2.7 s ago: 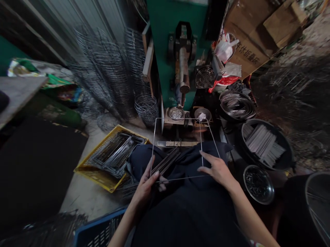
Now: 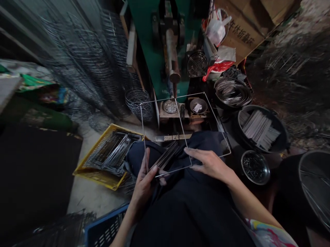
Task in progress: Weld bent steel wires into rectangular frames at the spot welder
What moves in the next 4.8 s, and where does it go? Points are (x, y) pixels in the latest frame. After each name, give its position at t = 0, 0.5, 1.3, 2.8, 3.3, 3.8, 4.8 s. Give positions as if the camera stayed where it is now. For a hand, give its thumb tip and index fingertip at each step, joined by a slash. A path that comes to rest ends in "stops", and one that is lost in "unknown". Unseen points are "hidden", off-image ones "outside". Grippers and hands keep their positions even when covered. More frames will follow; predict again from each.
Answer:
rectangular steel wire frame: (183, 132) (182, 132) (166, 81) (176, 147) hidden hidden (185, 121)
short straight steel rod: (183, 132) (182, 132) (167, 80) (176, 147) hidden hidden (185, 123)
left hand: (158, 168)/(147, 153) (160, 166)/(149, 150) (149, 100)/(141, 94) (122, 129)/(136, 126) unknown
right hand: (192, 168)/(183, 150) (191, 166)/(183, 150) (180, 100)/(182, 95) (216, 150)/(213, 148) (250, 148)/(249, 149) (243, 162)/(243, 160) (199, 119)/(200, 123)

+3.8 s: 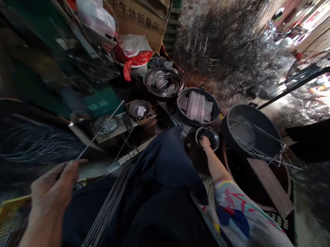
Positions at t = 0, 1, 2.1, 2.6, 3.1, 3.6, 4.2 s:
rectangular steel wire frame: hidden (110, 144) (67, 144) (57, 139) (54, 140) (59, 132) (68, 130)
short straight steel rod: hidden (112, 146) (68, 148) (58, 142) (55, 143) (60, 135) (68, 138)
right hand: (200, 140)/(200, 138) (125, 134)/(131, 136) (73, 140)/(83, 140) (64, 137)/(76, 138) (60, 133)/(74, 134) (67, 126)/(80, 128) (73, 122)/(85, 128)

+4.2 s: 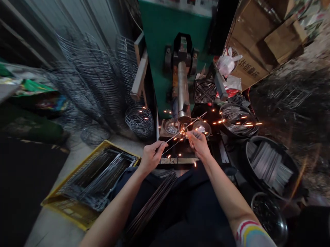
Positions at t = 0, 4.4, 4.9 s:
rectangular steel wire frame: hidden (166, 197) (184, 201)
left hand: (165, 145)/(168, 147) outside/(122, 227) outside/(148, 221)
right hand: (188, 133)/(188, 138) (267, 208)/(272, 220) (278, 178)/(278, 177)

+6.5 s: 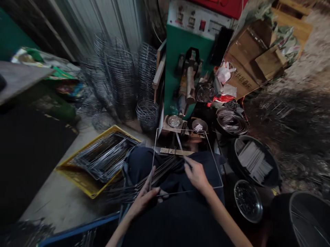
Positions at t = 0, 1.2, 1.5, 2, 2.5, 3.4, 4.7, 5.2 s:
rectangular steel wire frame: (185, 161) (186, 152) (186, 149) (186, 148) (182, 112) (180, 99) hidden hidden
short straight steel rod: (181, 148) (187, 152) (188, 149) (187, 148) (183, 112) (180, 99) hidden hidden
left hand: (159, 187)/(153, 170) (157, 182)/(153, 164) (158, 180)/(154, 162) (159, 178)/(152, 160) (163, 133)/(155, 120) (162, 115)/(159, 106) unknown
right hand: (187, 166)/(182, 157) (192, 188)/(186, 164) (193, 185)/(187, 162) (192, 183)/(187, 160) (186, 136)/(188, 121) (188, 117)/(191, 109) (245, 187)/(246, 189) (251, 196)/(251, 192)

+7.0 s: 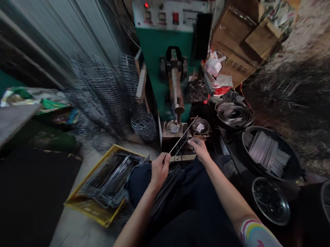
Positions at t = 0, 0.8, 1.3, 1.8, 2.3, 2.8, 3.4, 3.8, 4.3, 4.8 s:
rectangular steel wire frame: (181, 141) (174, 135) (174, 133) (173, 132) (174, 132) (178, 126) (172, 145) hidden hidden hidden
short straight steel rod: (181, 146) (174, 137) (173, 135) (173, 134) (174, 134) (176, 132) hidden hidden hidden hidden
left hand: (169, 155)/(171, 159) (164, 152)/(167, 155) (165, 148)/(168, 151) (165, 146)/(167, 149) (165, 145)/(169, 148) (167, 136)/(170, 140) (163, 153)/(163, 156) (45, 212)/(57, 207) unknown
right hand: (188, 140)/(190, 143) (179, 133)/(180, 135) (179, 130)/(181, 132) (179, 128)/(181, 131) (179, 127)/(181, 130) (183, 123)/(184, 126) (202, 155)/(204, 157) (199, 156)/(202, 155) (199, 157)/(202, 156) (204, 155)/(204, 156)

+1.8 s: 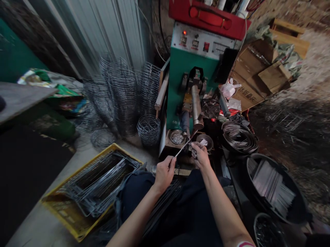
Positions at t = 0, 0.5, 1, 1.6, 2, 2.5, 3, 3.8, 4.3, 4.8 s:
rectangular steel wire frame: (185, 146) (186, 146) (190, 140) (182, 159) hidden hidden hidden hidden hidden hidden
rectangular steel wire frame: hidden hidden hidden hidden hidden hidden hidden hidden (159, 191) (164, 170)
left hand: (175, 159)/(176, 163) (176, 158)/(177, 162) (179, 149)/(180, 153) (171, 166)/(169, 169) (28, 211)/(42, 207) unknown
right hand: (192, 143)/(192, 146) (192, 142)/(192, 145) (196, 138)/(196, 142) (209, 176)/(210, 178) (205, 176)/(208, 176) (205, 177)/(207, 176) (211, 177)/(211, 178) unknown

